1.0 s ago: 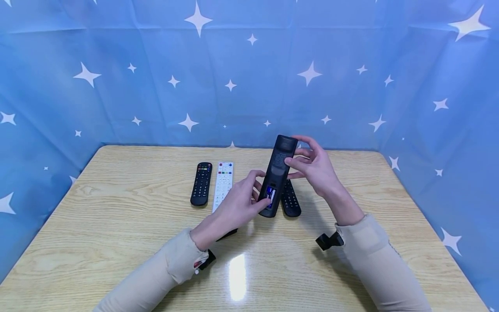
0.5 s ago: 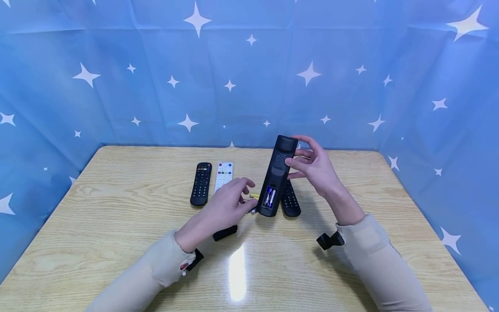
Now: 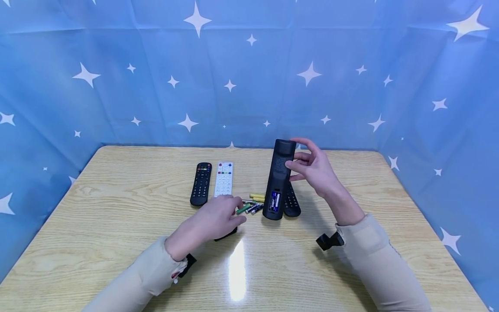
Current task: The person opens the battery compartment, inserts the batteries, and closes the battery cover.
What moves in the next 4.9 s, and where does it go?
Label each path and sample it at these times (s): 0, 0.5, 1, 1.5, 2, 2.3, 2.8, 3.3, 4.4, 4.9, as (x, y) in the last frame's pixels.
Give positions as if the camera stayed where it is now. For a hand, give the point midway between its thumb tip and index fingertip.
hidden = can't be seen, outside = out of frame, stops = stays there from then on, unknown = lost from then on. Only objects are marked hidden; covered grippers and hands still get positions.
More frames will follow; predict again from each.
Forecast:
rectangular black battery cover: (227, 234) (233, 229) (233, 229) (233, 234) (234, 233) (236, 228) (242, 223) (246, 217) (266, 206) (267, 206)
left hand: (249, 215) (240, 226) (235, 232) (237, 233) (242, 231) (249, 224) (254, 218) (258, 210) (273, 201) (276, 201)

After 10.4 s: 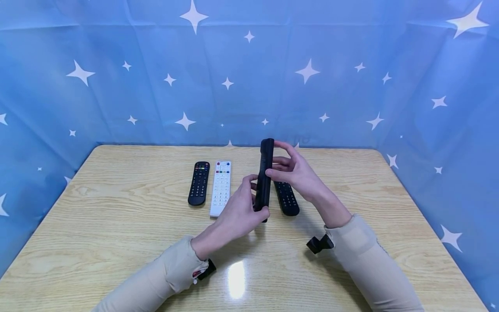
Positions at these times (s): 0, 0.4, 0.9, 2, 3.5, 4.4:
long black remote control: (264, 180) (265, 180) (268, 181) (293, 175) (319, 189) (323, 193)
left hand: (268, 191) (270, 191) (272, 192) (268, 196) (265, 211) (265, 215)
right hand: (276, 156) (276, 156) (279, 156) (302, 151) (318, 167) (320, 172)

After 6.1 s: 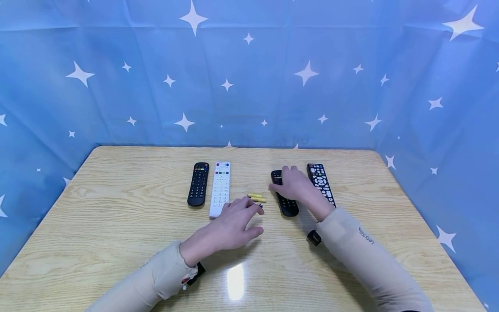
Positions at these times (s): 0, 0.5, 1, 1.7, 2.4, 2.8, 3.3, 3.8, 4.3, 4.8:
short rounded black remote control: (285, 194) (282, 193) (280, 191) (273, 190) (268, 187) (266, 186) stops
left hand: (269, 223) (269, 223) (269, 219) (270, 205) (274, 203) (273, 200) (271, 199) (269, 199) (266, 199) (264, 192)
right hand: (284, 178) (282, 173) (279, 170) (274, 168) (271, 164) stops

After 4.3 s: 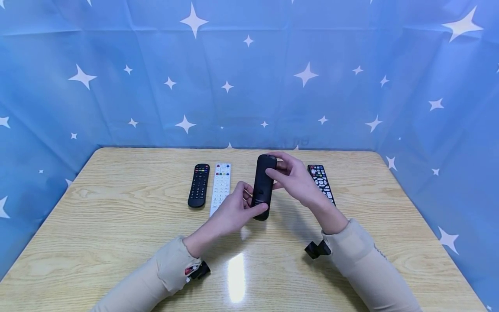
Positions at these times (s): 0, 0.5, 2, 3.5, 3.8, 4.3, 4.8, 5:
short rounded black remote control: (264, 187) (261, 186) (253, 186) (263, 179) stops
left hand: (266, 200) (264, 193) (259, 188) (263, 195) (265, 191) (266, 195) stops
right hand: (271, 162) (270, 162) (260, 167) (275, 157) stops

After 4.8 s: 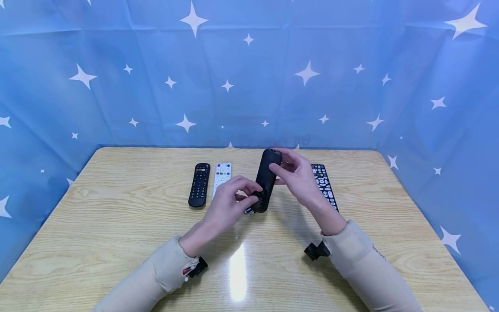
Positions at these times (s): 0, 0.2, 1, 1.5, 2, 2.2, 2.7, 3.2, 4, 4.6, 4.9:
short rounded black remote control: (267, 179) (267, 179) (274, 178) (278, 177) stops
rounded black battery cover: (256, 200) (256, 200) (244, 225) (238, 236) (236, 242) stops
dark blue battery: hidden hidden (256, 209) (256, 209) (256, 209) (256, 209) (256, 209) (258, 209) (259, 217) stops
left hand: (265, 195) (267, 196) (256, 219) (249, 229) (248, 235) (248, 234) (256, 218) (261, 215) (259, 220) (261, 219) (263, 216)
right hand: (276, 158) (277, 157) (284, 156) (289, 155) stops

